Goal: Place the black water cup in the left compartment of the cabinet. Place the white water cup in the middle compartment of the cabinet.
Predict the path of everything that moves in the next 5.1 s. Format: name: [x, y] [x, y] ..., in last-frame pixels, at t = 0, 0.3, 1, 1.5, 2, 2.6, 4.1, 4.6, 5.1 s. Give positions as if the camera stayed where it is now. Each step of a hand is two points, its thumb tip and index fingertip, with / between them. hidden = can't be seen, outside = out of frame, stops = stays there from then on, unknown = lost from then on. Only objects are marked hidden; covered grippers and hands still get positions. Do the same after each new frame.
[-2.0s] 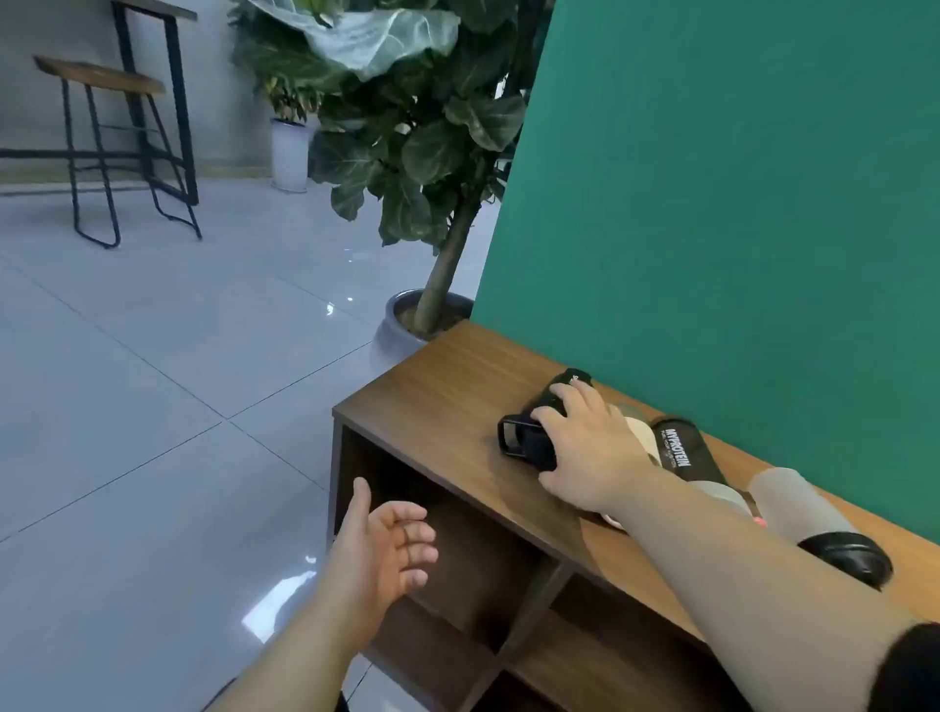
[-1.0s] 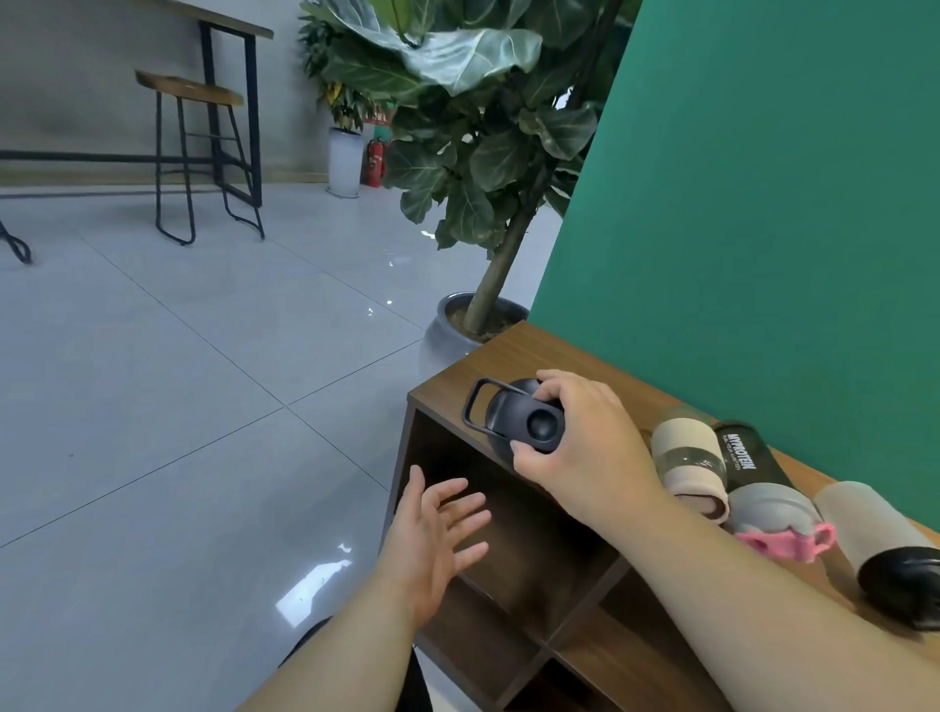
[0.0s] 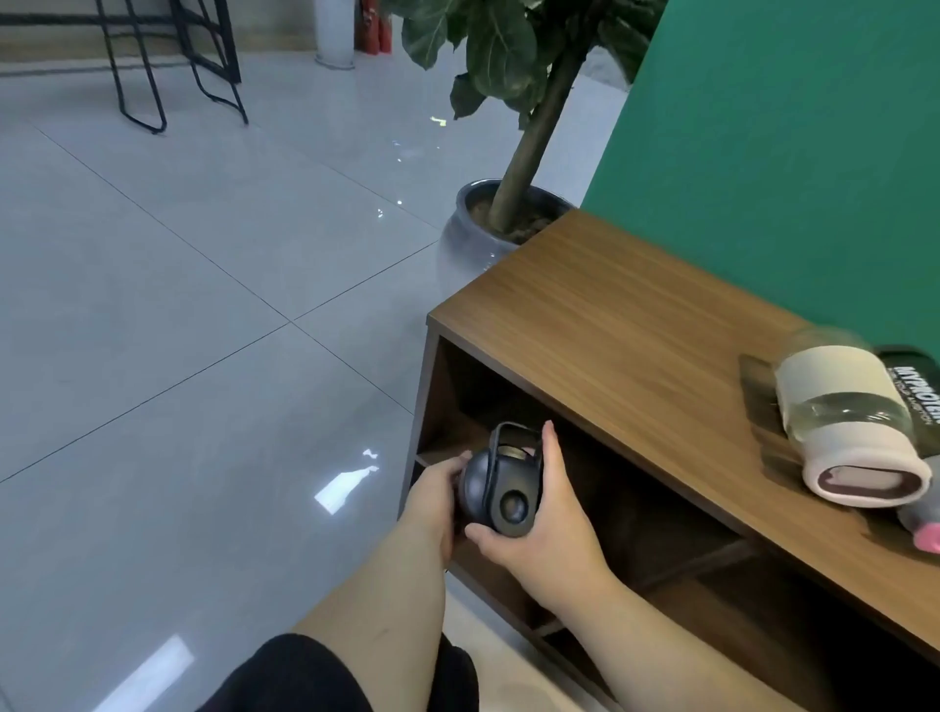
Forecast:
black water cup with loop handle: [496, 487] [482, 462] [479, 433] [479, 442] stops
white-lidded glass cup with cream sleeve: [844, 415] [844, 415] [844, 415] [844, 415] [844, 415] [813, 388] [577, 514] [575, 508] [575, 502]
left hand: [472, 459]/[484, 473] [402, 451]/[443, 477] [400, 425]/[453, 452] [424, 435]/[452, 464] [539, 478]/[571, 506] [561, 493]/[604, 533] [515, 491]/[581, 528] [515, 472]/[550, 515] [519, 475]/[544, 518]
right hand: [465, 539]/[544, 417] [452, 478]/[533, 403] [448, 434]/[515, 400] [470, 479]/[543, 417] [704, 538]/[703, 498] [817, 447]/[909, 420] [557, 523]/[615, 484] [555, 504]/[601, 476] [561, 508]/[599, 474]

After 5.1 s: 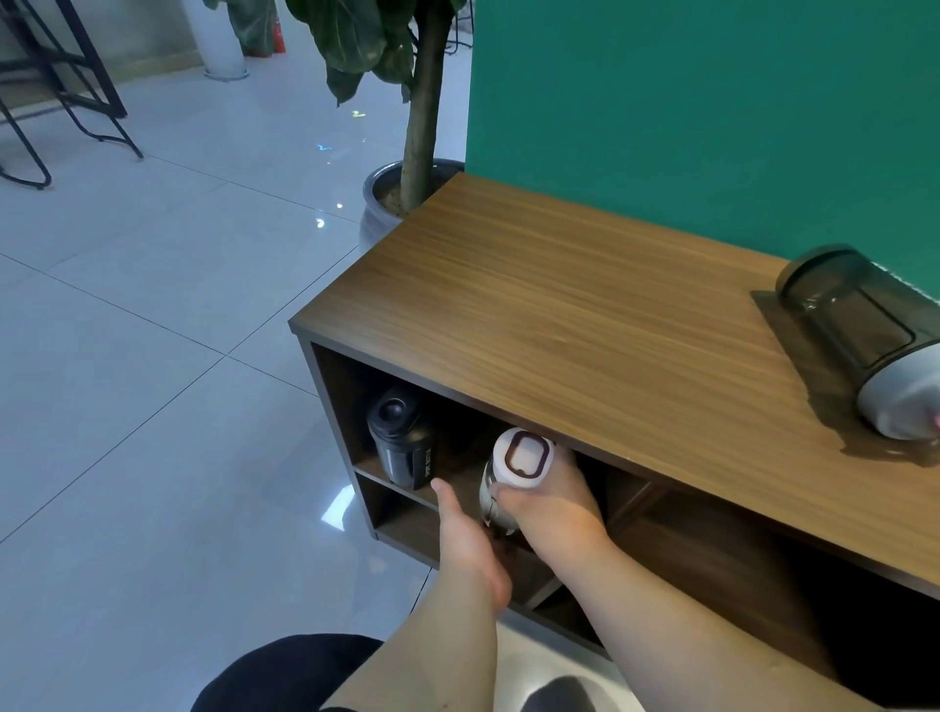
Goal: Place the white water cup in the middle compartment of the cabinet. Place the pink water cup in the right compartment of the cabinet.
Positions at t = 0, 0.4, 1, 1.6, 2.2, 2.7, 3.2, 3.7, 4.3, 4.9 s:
dark shaker cup with gray and pink lid: [867, 341] [867, 341] [922, 344] outside [746, 646] [695, 567] [673, 551] [678, 550] [677, 551] [699, 560]
left hand: [442, 465]/[492, 498] [487, 483]/[506, 501] [566, 554]/[597, 562] [680, 551]/[706, 573] [653, 603]/[675, 622] [604, 553]/[645, 573] [605, 547]/[636, 566] [606, 543]/[637, 564] [648, 574]/[666, 605] [806, 630]/[849, 692]
right hand: [488, 488]/[527, 442] [550, 607]/[541, 543] outside outside outside/[864, 597] [701, 615]/[747, 544] [674, 584]/[697, 545] [676, 585]/[704, 549] [722, 614]/[751, 528] outside

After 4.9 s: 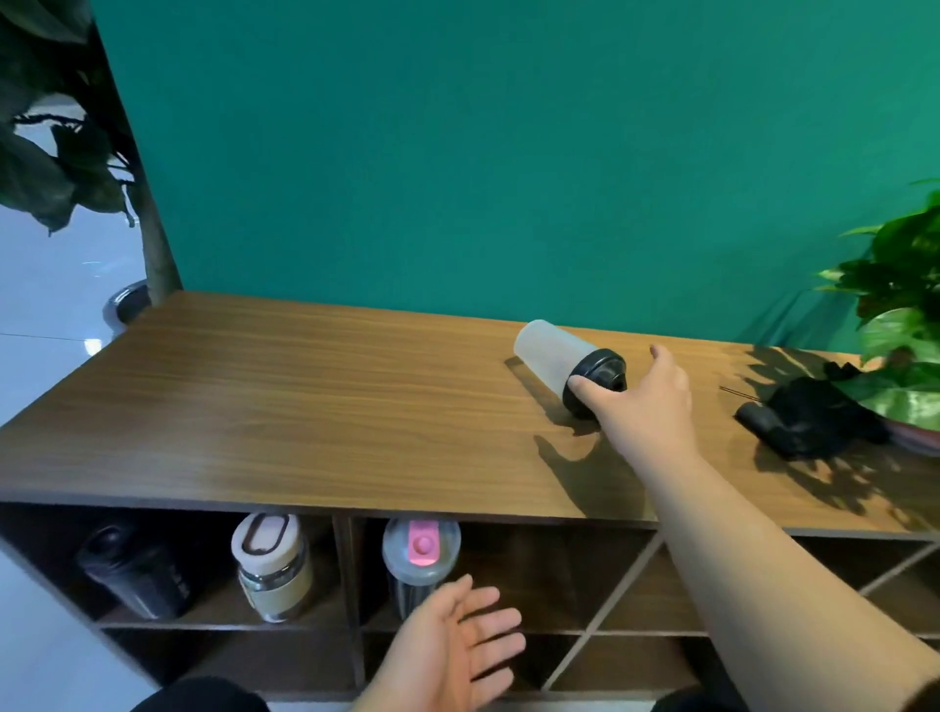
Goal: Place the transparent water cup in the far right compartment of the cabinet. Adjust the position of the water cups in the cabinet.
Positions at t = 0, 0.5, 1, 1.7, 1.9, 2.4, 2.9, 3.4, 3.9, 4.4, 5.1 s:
translucent shaker cup with black lid: [568, 366] [560, 378] [576, 415] [540, 634] [541, 623] [529, 594] [520, 585] [519, 583] [523, 579] [523, 577] [526, 571]
left hand: [472, 585]/[505, 617] [491, 577]/[519, 602] [528, 568]/[552, 587] [495, 618]/[514, 622] [496, 620]/[515, 630] [490, 615]/[524, 609] [485, 594]/[522, 600] [483, 585]/[520, 590] [472, 592]/[462, 595] [489, 566]/[491, 556] [416, 601]/[425, 605]
right hand: [574, 374]/[654, 345] [580, 385]/[629, 365] [602, 440]/[645, 391] [543, 665]/[581, 540] [541, 637]/[592, 544] [514, 608]/[553, 533] [503, 601]/[532, 536] [503, 597]/[529, 538] [528, 628]/[576, 554] [517, 617]/[561, 549] [456, 660]/[477, 595]

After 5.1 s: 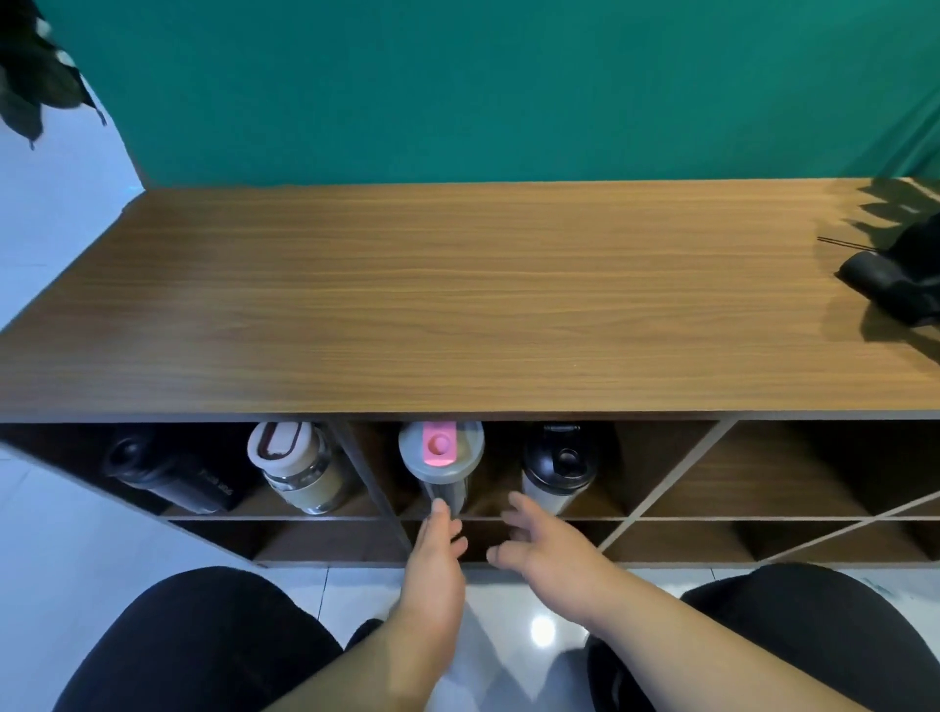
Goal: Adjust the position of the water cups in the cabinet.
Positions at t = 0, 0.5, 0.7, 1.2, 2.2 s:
left hand: [440, 497]/[454, 498] [372, 463]/[390, 435] [375, 460]/[396, 434] [183, 446]/[236, 445] [56, 443]/[128, 447]
right hand: [481, 554]/[506, 489] [449, 497]/[454, 419] [446, 497]/[457, 419] [319, 558]/[343, 482] [228, 534]/[249, 492]

